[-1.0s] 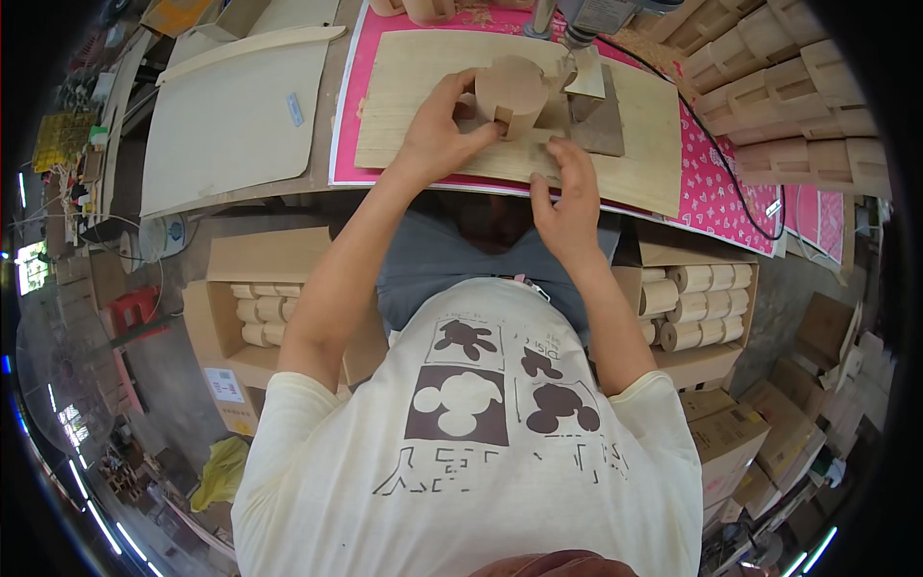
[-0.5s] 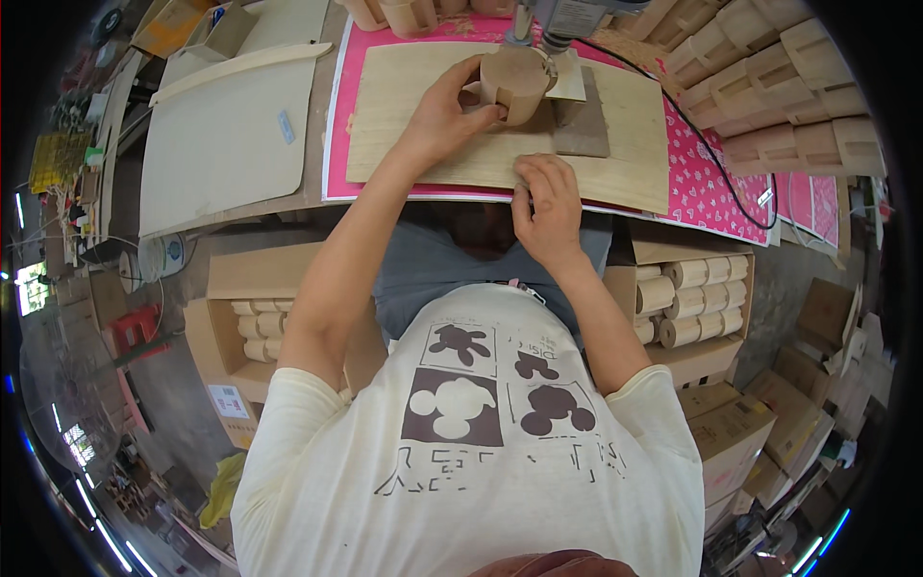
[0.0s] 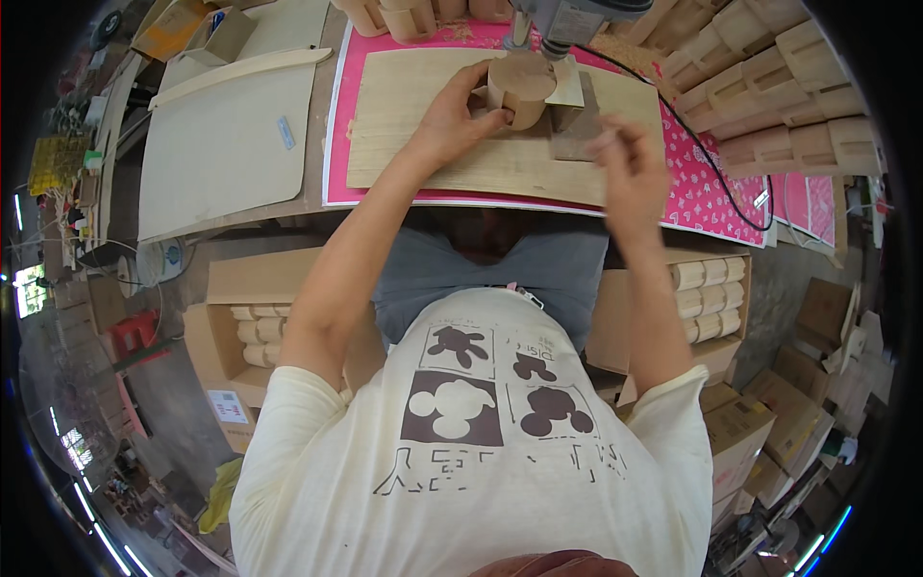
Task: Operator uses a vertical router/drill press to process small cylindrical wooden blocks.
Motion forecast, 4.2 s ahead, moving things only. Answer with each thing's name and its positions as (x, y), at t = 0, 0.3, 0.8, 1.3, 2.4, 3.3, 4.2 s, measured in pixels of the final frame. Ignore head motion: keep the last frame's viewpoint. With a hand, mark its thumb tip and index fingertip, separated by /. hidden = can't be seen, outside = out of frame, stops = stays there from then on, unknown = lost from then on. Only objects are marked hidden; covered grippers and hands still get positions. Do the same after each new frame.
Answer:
notched cylindrical wooden block: (519, 89) (526, 89) (516, 90) (528, 90) (437, 99) (499, 91) (517, 88)
drill press feed lever with red knob: hidden outside outside (703, 49) hidden hidden hidden
left hand: (508, 117)/(491, 65) (514, 116)/(501, 64) (505, 118)/(490, 67) (514, 117)/(502, 67) (447, 130)/(420, 105) (506, 129)/(481, 63) (527, 126)/(496, 63)
right hand: (602, 138)/(601, 124) outside outside (699, 43)/(678, 20) (624, 112)/(619, 108) (632, 121)/(632, 111) outside

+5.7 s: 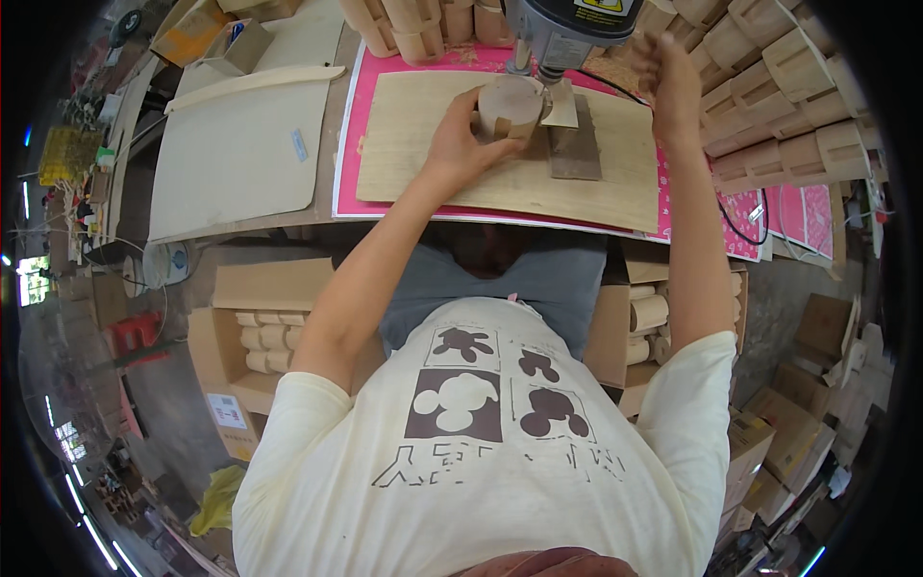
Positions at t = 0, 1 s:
right hand: (663, 40)/(641, 37) (614, 135)/(615, 127)

